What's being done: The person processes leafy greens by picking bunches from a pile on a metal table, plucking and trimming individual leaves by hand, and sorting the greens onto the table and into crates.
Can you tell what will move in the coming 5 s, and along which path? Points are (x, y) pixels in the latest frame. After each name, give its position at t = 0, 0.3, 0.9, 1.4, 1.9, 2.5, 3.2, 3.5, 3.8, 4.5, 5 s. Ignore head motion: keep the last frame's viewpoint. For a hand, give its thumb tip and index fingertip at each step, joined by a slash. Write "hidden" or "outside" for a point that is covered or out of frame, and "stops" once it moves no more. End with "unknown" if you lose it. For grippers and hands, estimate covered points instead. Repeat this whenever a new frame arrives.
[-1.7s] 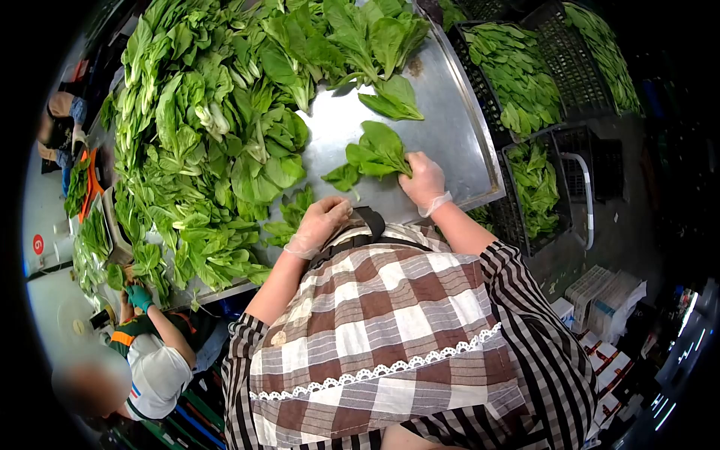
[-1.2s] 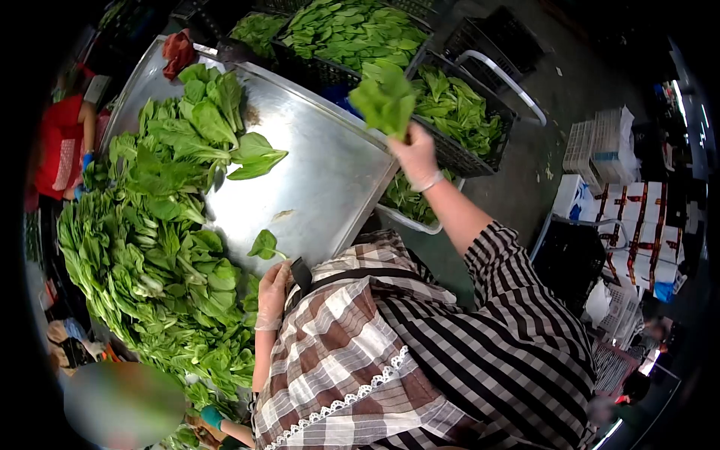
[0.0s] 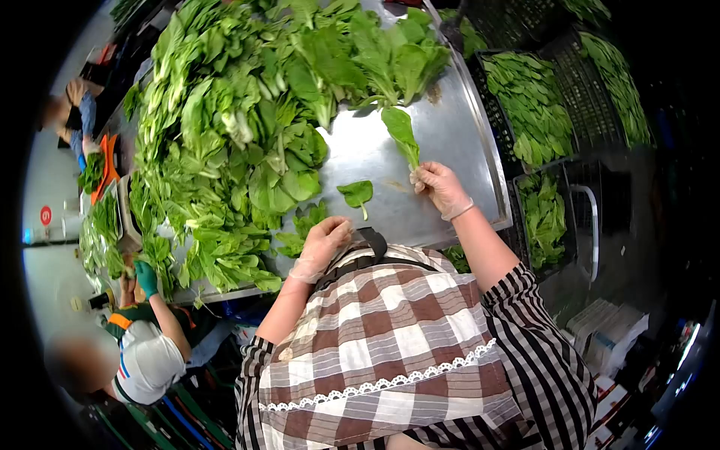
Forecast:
long bok choy bunch: (401, 133) (521, 152) hidden hidden hidden hidden hidden hidden hidden hidden hidden
small green leaf with stem: (357, 195) (357, 195) (357, 195) (419, 200) hidden hidden hidden hidden hidden hidden hidden
small bok choy bunch: (306, 223) (306, 223) (306, 223) (331, 220) (372, 181) (347, 190) (230, 287) (203, 300) (197, 290) (193, 312) (197, 319)
large handful of bok choy: hidden hidden hidden hidden hidden hidden (224, 224) (224, 224) (221, 221) (125, 188) (155, 143)
left hand: (345, 224)/(351, 223) (327, 233)/(331, 228) (289, 268)/(274, 267) (327, 234)/(311, 218) (356, 195)/(335, 171) (352, 200)/(345, 192) (259, 276)/(252, 266) (227, 291)/(223, 283) (223, 284)/(222, 270) (220, 316)/(218, 295) (215, 320)/(222, 304)
right hand: (421, 168)/(419, 171) (517, 186)/(515, 182) (367, 192)/(366, 176) (433, 205)/(432, 196) (528, 224)/(536, 212) (367, 192)/(370, 177) (271, 245)/(259, 222) (229, 274)/(201, 223) (243, 264)/(208, 238) (101, 182)/(92, 216) (136, 120)/(134, 134)

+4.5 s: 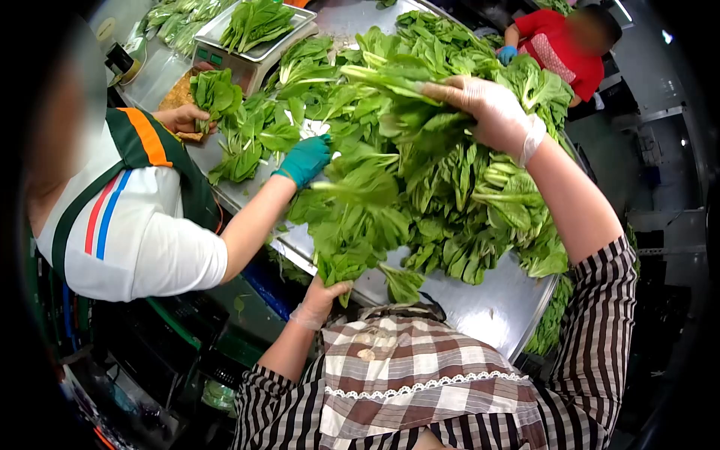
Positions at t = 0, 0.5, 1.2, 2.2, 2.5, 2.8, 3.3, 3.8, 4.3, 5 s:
small bok choy bunch: (338, 265) (321, 274) (319, 283) (304, 294) (311, 289) (315, 288) (301, 293) (301, 301) (298, 303) (311, 288)
large handful of bok choy: (411, 101) (401, 78) (373, 88) hidden hidden hidden hidden hidden hidden hidden
handful of pale-stemmed bok choy: (360, 219) (360, 219) (360, 219) (334, 234) (361, 211) (498, 121) (497, 141) (497, 141) (497, 141) hidden
leafy bok choy bundle: hidden hidden hidden hidden hidden (311, 222) (311, 222) (311, 222) (318, 215) (404, 296)
left hand: (350, 285)/(348, 261) (334, 282)/(336, 268) (332, 292)/(338, 276) (314, 296)/(321, 287) (323, 295)/(324, 278) (328, 294)/(328, 278) (314, 298)/(315, 283) (314, 306)/(314, 291) (311, 305)/(309, 292) (324, 293)/(321, 279)
right hand: (471, 112)/(420, 90) (467, 88)/(430, 68) (333, 228)/(341, 194) (355, 258)/(334, 233) (374, 225)/(365, 204) (508, 135)/(500, 108) (411, 187)/(409, 160) (325, 235)/(322, 230) (343, 222)/(343, 210) (431, 302)/(415, 291)

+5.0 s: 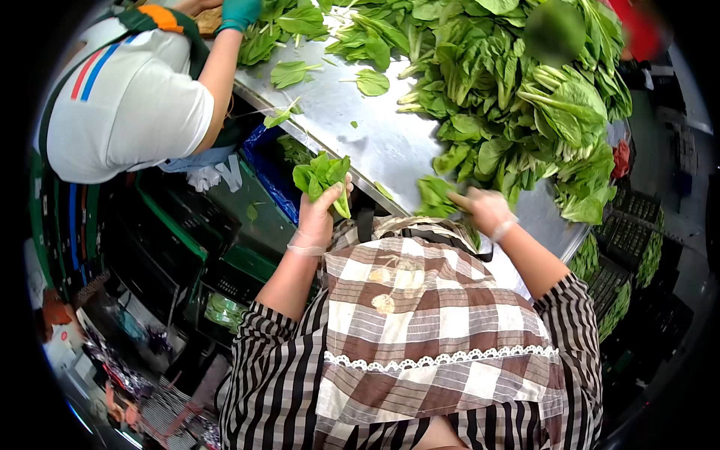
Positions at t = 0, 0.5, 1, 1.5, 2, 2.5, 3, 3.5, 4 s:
small bok choy bunch: (323, 178) (312, 136) (299, 161) (343, 125) (387, 146) (367, 109) stops
leafy bok choy bundle: (439, 197) (433, 130) (347, 112) (449, 239) (493, 224) (481, 243) (489, 214) stops
left hand: (339, 185)/(337, 168) (327, 143)/(323, 126) (316, 164)/(312, 146) (350, 139)/(343, 124) (392, 165)/(391, 144) (388, 130)/(372, 88) (421, 83)/(468, 78) (439, 169)/(459, 171) (458, 181)/(471, 184)
right hand: (469, 209)/(452, 193) (462, 155)/(457, 125) (383, 128)/(374, 120) (478, 241)/(467, 231) (507, 240)/(509, 224) (504, 257)/(501, 245) (515, 223)/(532, 195) (532, 344)/(541, 345) (523, 340)/(522, 344)

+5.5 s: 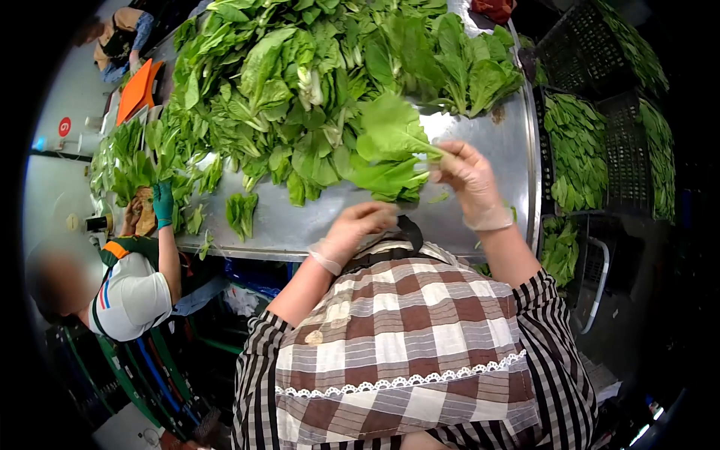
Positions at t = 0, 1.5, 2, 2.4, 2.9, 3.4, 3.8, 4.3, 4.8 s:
leafy bok choy bundle: (390, 130) (323, 188) (320, 188) (328, 187) (340, 179) (343, 174) (338, 176) (341, 176) (349, 171)
bok choy sprig: (391, 180) (391, 180) (412, 152) (385, 146) (367, 175) (380, 173) (391, 171) (431, 167) (431, 167)
slender bok choy sprig with root: (506, 220) (506, 220) (506, 220) (506, 220) (506, 220) (506, 220) (506, 220) (506, 220) (507, 190)
left hand: (386, 213)/(392, 208) (353, 193)/(362, 189) (352, 197)/(352, 188) (354, 202)/(356, 190) (365, 203)/(361, 188) (361, 197)/(361, 181) (365, 196)/(366, 185) (371, 198)/(375, 191) (380, 197)/(383, 191)
right hand: (443, 158)/(438, 146) (423, 171)/(419, 170) (434, 190)/(436, 185) (391, 196)/(379, 189) (373, 212)/(372, 216) (377, 205)/(371, 205) (377, 204)/(375, 202) (492, 217)/(495, 207) (497, 215)/(494, 215)

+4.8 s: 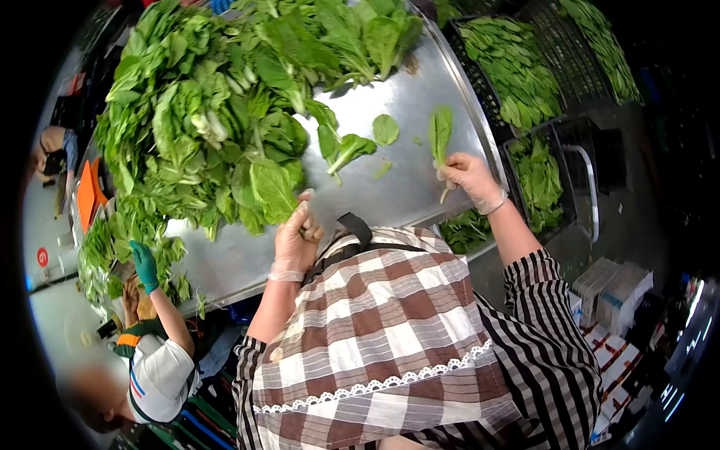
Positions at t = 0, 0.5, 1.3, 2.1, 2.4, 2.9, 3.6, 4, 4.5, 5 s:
leafy bok choy bundle: (273, 191) (262, 184) (278, 182) (273, 185) (263, 196) (253, 203) (99, 238) (240, 241) (223, 242) (230, 222)
slender bok choy sprig with root: (440, 137) (291, 146) (299, 161) hidden hidden hidden hidden hidden hidden hidden
left hand: (304, 204)/(310, 195) (287, 190)/(299, 178) (301, 196)/(303, 184) (296, 208)/(302, 194) (293, 217)/(295, 207) (272, 226)/(270, 207) (118, 254)/(108, 252) (246, 262)/(226, 251) (241, 257)/(252, 244) (249, 244)/(249, 225)
right hand: (440, 168)/(440, 169) (320, 183)/(312, 186) (310, 201)/(314, 198) (307, 211)/(309, 213) (300, 222)/(300, 220) (289, 231)/(289, 225) (307, 216)/(303, 211) (319, 168)/(313, 144) (356, 146)/(350, 128) (265, 243)/(270, 236)

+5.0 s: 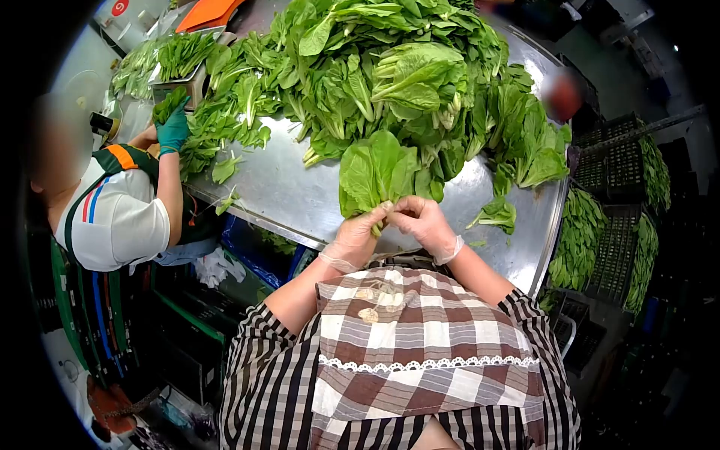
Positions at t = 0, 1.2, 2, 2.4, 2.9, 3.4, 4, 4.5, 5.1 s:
leafy bok choy bundle: (377, 175) (376, 179) (377, 185) (377, 182) (369, 182) (365, 182) (343, 176) (302, 181) (302, 181)
left hand: (384, 206)/(387, 192) (385, 205)/(393, 200) (389, 212)/(391, 202) (392, 216)/(395, 206) (385, 207)/(393, 200) (378, 207)/(386, 201) (355, 206)/(357, 202) (287, 189)/(254, 162) (384, 96)/(409, 35)
right hand: (389, 216)/(390, 215) (394, 218)/(396, 216) (399, 219)/(395, 220) (394, 216)/(395, 219) (393, 218)/(391, 215) (393, 213)/(386, 212) (403, 210)/(397, 210) (482, 221)/(482, 215) (487, 235)/(488, 227)

